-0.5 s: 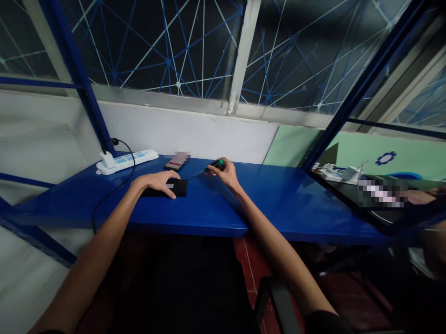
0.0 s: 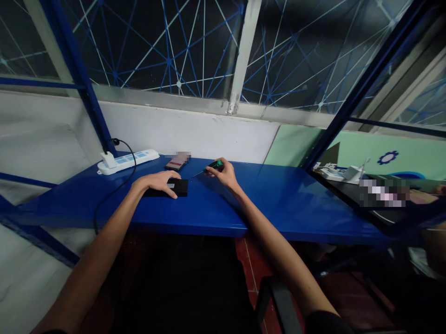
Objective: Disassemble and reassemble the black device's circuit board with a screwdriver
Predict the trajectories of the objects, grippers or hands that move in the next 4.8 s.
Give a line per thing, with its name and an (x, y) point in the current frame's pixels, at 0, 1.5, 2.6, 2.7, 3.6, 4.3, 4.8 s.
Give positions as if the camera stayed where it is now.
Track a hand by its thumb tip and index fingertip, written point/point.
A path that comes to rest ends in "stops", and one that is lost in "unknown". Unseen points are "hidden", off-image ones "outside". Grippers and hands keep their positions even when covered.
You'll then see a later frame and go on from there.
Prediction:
green and black screwdriver: (208, 169) (219, 161) (218, 160) (218, 160) (232, 156) (225, 158) (224, 159)
black rectangular device: (168, 188) (168, 188) (168, 188) (168, 188) (179, 189) (180, 179) (181, 179)
left hand: (177, 196)/(184, 180) (201, 172)/(199, 173) (197, 167)/(196, 169) (197, 167)/(197, 168) (196, 199)/(207, 176) (196, 183)/(200, 158) (198, 185)/(202, 159)
right hand: (206, 167)/(214, 165) (222, 154)/(229, 157) (222, 155)/(228, 157) (222, 156)/(228, 157) (237, 149)/(242, 153) (230, 152)/(235, 154) (229, 152)/(233, 155)

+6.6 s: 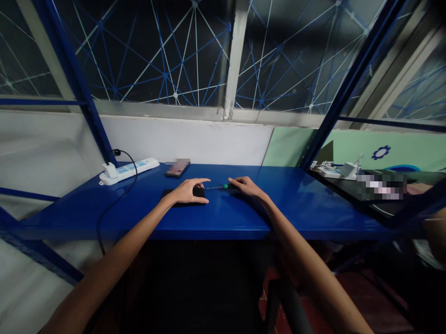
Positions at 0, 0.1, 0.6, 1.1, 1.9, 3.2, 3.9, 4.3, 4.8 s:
left hand: (208, 201)/(211, 181) (208, 201)/(211, 181) (206, 202)/(211, 182) (205, 203)/(211, 184) (196, 175)/(201, 173) (197, 184)/(198, 190) stops
right hand: (228, 181)/(237, 188) (228, 186)/(233, 184) (229, 182)/(235, 186) (227, 183)/(233, 187) (228, 185)/(235, 186) (227, 189)/(234, 185) (227, 184)/(236, 188) (227, 187)/(234, 187) (225, 189)/(232, 187)

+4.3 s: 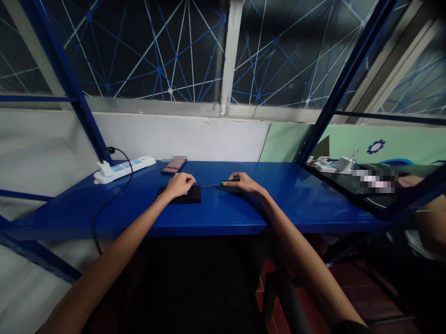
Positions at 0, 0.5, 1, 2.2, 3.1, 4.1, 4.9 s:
left hand: (192, 181)/(195, 185) (193, 181)/(195, 185) (194, 181)/(196, 184) (188, 166)/(189, 180) (188, 181)/(191, 181) stops
right hand: (223, 183)/(231, 184) (222, 186)/(229, 184) (223, 181)/(232, 187) (224, 177)/(234, 185) (216, 182)/(224, 188) stops

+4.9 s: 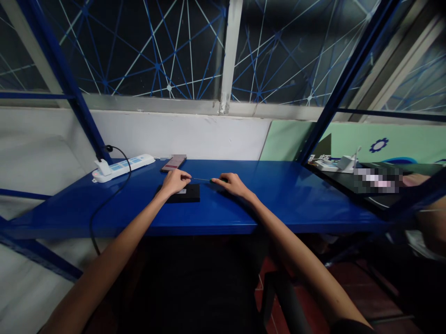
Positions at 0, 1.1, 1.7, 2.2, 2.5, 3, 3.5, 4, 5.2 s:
green and black screwdriver: (213, 180) (212, 180) (212, 180) (225, 184) (228, 198) (226, 199) stops
left hand: (189, 180)/(191, 179) (190, 179)/(191, 180) (191, 180)/(193, 180) (193, 180)/(193, 183) (195, 180)/(191, 187) stops
right hand: (213, 179)/(221, 186) (213, 179)/(221, 186) (213, 180)/(220, 185) (228, 184)/(232, 189) (230, 198)/(235, 202) (228, 199)/(234, 203) (227, 198)/(233, 203) (227, 200)/(232, 201) (230, 197)/(234, 195)

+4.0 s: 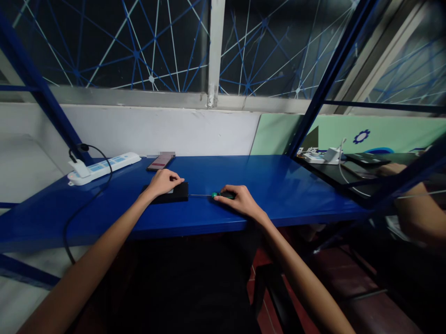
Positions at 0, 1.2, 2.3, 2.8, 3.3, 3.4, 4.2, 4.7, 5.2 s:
right hand: (216, 197)/(221, 198) (219, 194)/(224, 192) (219, 191)/(224, 194) (220, 192)/(224, 192) (220, 191)/(224, 191) (220, 190)/(223, 193) (221, 191)/(225, 187) (220, 192)/(226, 188) (219, 192)/(226, 191)

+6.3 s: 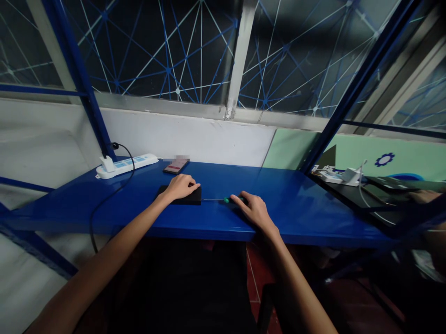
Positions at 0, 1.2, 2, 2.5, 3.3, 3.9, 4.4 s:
green and black screwdriver: (226, 200) (227, 200) (227, 201) (230, 196) (235, 190) (235, 189) (213, 160)
black rectangular device: (181, 195) (181, 195) (182, 195) (180, 194) (203, 188) (204, 183) (204, 183)
left hand: (200, 184)/(195, 190) (200, 184)/(196, 189) (200, 184)/(196, 190) (186, 196)/(189, 189) (217, 185)/(205, 186) (188, 167)/(186, 169) (185, 180)/(190, 181)
right hand: (232, 197)/(239, 204) (232, 203)/(238, 199) (232, 199)/(239, 206) (237, 195)/(241, 203) (242, 191)/(245, 197) (241, 191)/(244, 197) (216, 157)/(222, 161)

